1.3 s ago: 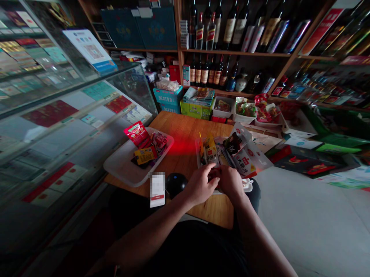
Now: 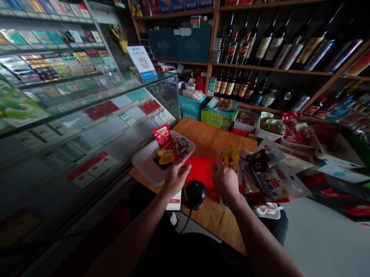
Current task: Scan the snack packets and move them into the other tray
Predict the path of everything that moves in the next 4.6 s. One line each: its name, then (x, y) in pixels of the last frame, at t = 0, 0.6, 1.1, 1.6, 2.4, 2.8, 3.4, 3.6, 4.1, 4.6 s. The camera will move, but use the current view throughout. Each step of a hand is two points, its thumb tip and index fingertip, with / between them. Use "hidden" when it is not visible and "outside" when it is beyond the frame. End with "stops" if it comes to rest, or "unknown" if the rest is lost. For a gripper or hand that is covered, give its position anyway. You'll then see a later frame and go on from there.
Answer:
red snack pouch: (163, 137) (161, 137) (162, 132) (178, 138) (200, 152) (198, 155) (195, 160) (196, 161) (223, 164) (236, 179)
left hand: (191, 166)/(189, 171) (160, 137)/(156, 134) (157, 131)/(158, 133) (169, 131)/(167, 135) (189, 161)/(187, 162) (186, 163)/(186, 164) (184, 166)/(185, 167) (186, 164)/(187, 166) (210, 162)/(210, 160) (234, 197)/(238, 183)
right hand: (214, 165)/(215, 170) (185, 157)/(188, 161) (189, 159)/(191, 163) (197, 147)/(196, 145) (211, 159)/(209, 165) (209, 164)/(206, 168) (206, 170)/(203, 174) (206, 169)/(206, 174) (225, 173)/(226, 178) (237, 191)/(240, 196)

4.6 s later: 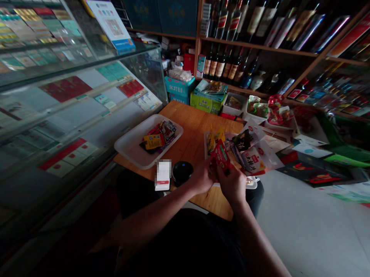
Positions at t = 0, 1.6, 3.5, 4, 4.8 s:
yellow snack packet: (153, 141) (153, 141) (149, 137) (158, 141) (181, 141)
left hand: (218, 173)/(221, 161) (214, 180)/(219, 163) (148, 143)/(148, 141) (147, 133)/(147, 132) (172, 145)/(172, 144)
right hand: (220, 167)/(222, 172) (214, 169)/(215, 172) (182, 148)/(183, 153) (181, 143)/(181, 138) (191, 143)/(190, 145)

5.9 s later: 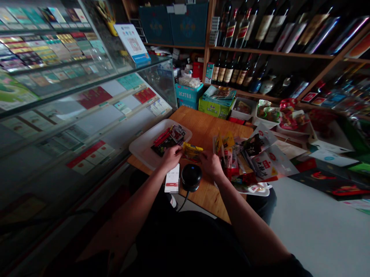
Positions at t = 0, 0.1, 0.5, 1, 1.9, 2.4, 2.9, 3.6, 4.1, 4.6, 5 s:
yellow snack packet: (192, 152) (192, 152) (192, 152) (197, 150) (253, 153) (243, 161) (237, 154) hidden hidden hidden hidden
left hand: (184, 151)/(185, 152) (184, 152)/(185, 152) (183, 152)/(185, 153) (188, 148)/(189, 149) (241, 161)/(244, 157) (242, 177)/(245, 172) (233, 179)/(237, 171) (199, 162)/(201, 157) (154, 141)/(155, 140) (159, 143)/(155, 144) (147, 136)/(149, 137)
right hand: (201, 155)/(198, 158) (201, 155)/(198, 158) (201, 156)/(198, 159) (204, 155)/(205, 160) (264, 159)/(260, 160) (246, 163)/(244, 168) (238, 161)/(238, 160) (205, 151)/(203, 153) (169, 147)/(168, 149) (167, 144)/(166, 146) (174, 139)/(175, 141)

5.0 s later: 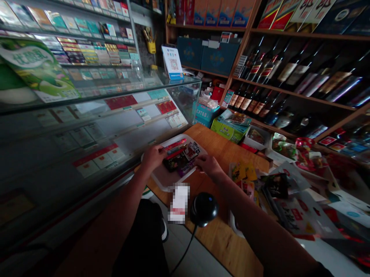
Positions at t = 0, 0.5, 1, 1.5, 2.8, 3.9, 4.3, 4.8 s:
thin red snack stick: (175, 146) (207, 179) (212, 180) (207, 179) (206, 182) (215, 188) (246, 208) (284, 213)
left hand: (166, 150)/(166, 151) (194, 197)/(194, 187) (199, 181)/(199, 174) (195, 177)/(193, 174) (192, 180)/(191, 177) (205, 182)/(204, 173) (248, 208)/(249, 193) (296, 246)/(302, 233)
right hand: (195, 160)/(194, 162) (236, 189)/(230, 187) (232, 192)/(231, 189) (225, 191)/(222, 188) (224, 194)/(222, 190) (233, 211)/(233, 204) (262, 241)/(260, 232) (300, 235)/(296, 229)

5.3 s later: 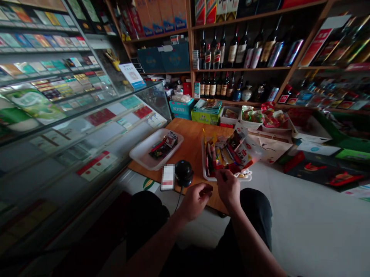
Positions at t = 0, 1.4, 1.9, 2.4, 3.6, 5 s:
white and dark red snack packet: (171, 139) (171, 139) (168, 139) (162, 138) (184, 147) (189, 153)
right hand: (218, 172)/(217, 173) (175, 137)/(176, 137) (171, 136)/(171, 138) unknown

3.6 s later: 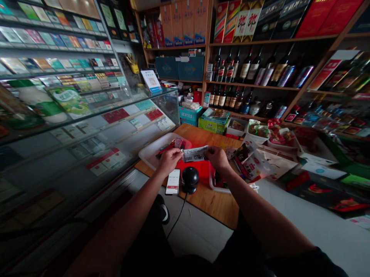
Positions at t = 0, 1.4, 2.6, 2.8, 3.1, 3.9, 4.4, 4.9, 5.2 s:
white and dark red snack packet: (195, 154) (197, 160) (237, 159) (240, 160) (243, 165) hidden hidden hidden hidden
left hand: (184, 153)/(184, 155) (187, 159)/(188, 159) (229, 148)/(232, 148) (234, 148)/(238, 147) (233, 155)/(235, 151) (190, 156)/(191, 155) (166, 157)/(167, 156) (161, 155)/(161, 157) (163, 155)/(163, 159)
right hand: (205, 153)/(204, 153) (209, 160)/(206, 159) (246, 171)/(246, 169) (250, 171)/(249, 169) (247, 174)/(245, 171) (211, 161)/(209, 162) (184, 148)/(183, 150) (173, 152)/(172, 152) (170, 154)/(170, 152)

